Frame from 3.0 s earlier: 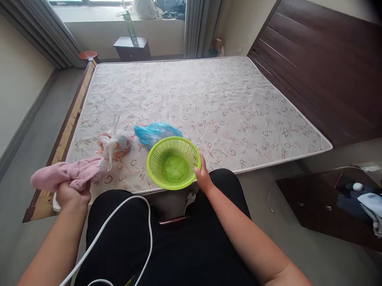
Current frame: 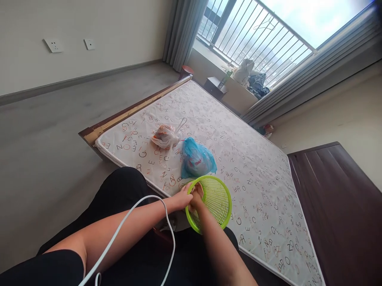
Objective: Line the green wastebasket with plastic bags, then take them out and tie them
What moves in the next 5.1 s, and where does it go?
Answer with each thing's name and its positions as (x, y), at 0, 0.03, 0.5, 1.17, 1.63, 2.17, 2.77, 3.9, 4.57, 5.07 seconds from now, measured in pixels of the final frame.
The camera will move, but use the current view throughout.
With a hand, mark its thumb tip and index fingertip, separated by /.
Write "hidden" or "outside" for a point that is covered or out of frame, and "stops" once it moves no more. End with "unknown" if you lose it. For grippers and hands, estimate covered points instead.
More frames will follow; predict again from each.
green plastic basket: hidden hidden (205, 206) (217, 206) (242, 211) (261, 221) outside stops
blue plastic bag with red drawstring: (198, 159) (198, 159) (198, 159) (198, 159) hidden hidden (201, 191) (233, 210) (222, 207) (214, 224)

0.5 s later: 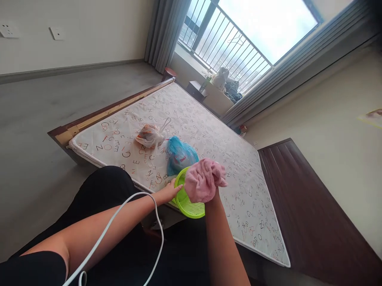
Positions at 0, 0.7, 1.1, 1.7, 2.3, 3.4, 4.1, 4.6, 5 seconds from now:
green plastic basket: (190, 195) (200, 194) (221, 196) (235, 201) (293, 248) stops
blue plastic bag with red drawstring: (181, 155) (181, 155) hidden hidden (185, 181) (212, 194) (203, 190) (196, 204) (180, 236)

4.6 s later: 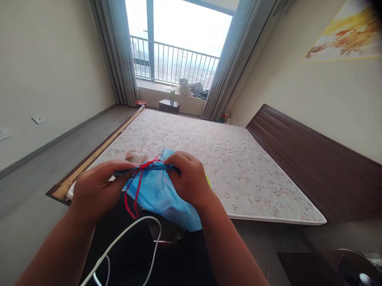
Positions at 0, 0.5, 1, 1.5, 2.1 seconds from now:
blue plastic bag with red drawstring: (162, 193) (155, 224) (167, 219) (164, 220) (164, 205)
left hand: (133, 170)/(135, 166) (156, 180)/(157, 175) (167, 186)/(164, 187) (158, 179)/(155, 185) (127, 156)/(134, 158)
right hand: (170, 166)/(164, 169) (164, 186)/(161, 184) (172, 185)/(171, 184) (166, 196)/(166, 199) (182, 188)/(179, 186)

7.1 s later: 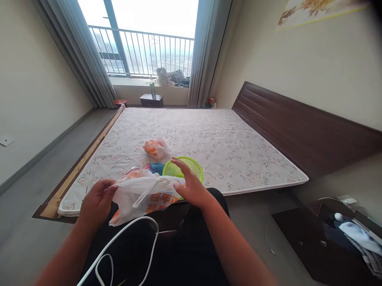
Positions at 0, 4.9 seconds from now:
white plastic bag with orange print and long handles: (145, 195) (132, 178)
blue plastic bag with red drawstring: (156, 168) (149, 164)
right hand: (172, 183)/(168, 163) (156, 185)/(152, 183)

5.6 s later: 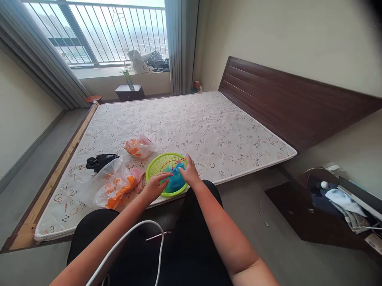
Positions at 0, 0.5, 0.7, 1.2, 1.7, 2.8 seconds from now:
blue plastic bag with red drawstring: (174, 178) (174, 177) (173, 178) (171, 180) (168, 189) (160, 181)
left hand: (170, 179)/(173, 175) (176, 170)/(171, 161) (171, 171)/(169, 168) (171, 202)/(174, 189) (161, 188)/(161, 189) (123, 183)/(116, 173)
right hand: (180, 168)/(186, 154) (181, 164)/(175, 165) (193, 169)/(189, 178) (179, 204)/(180, 214) (171, 225)/(176, 230) (183, 168)/(186, 168)

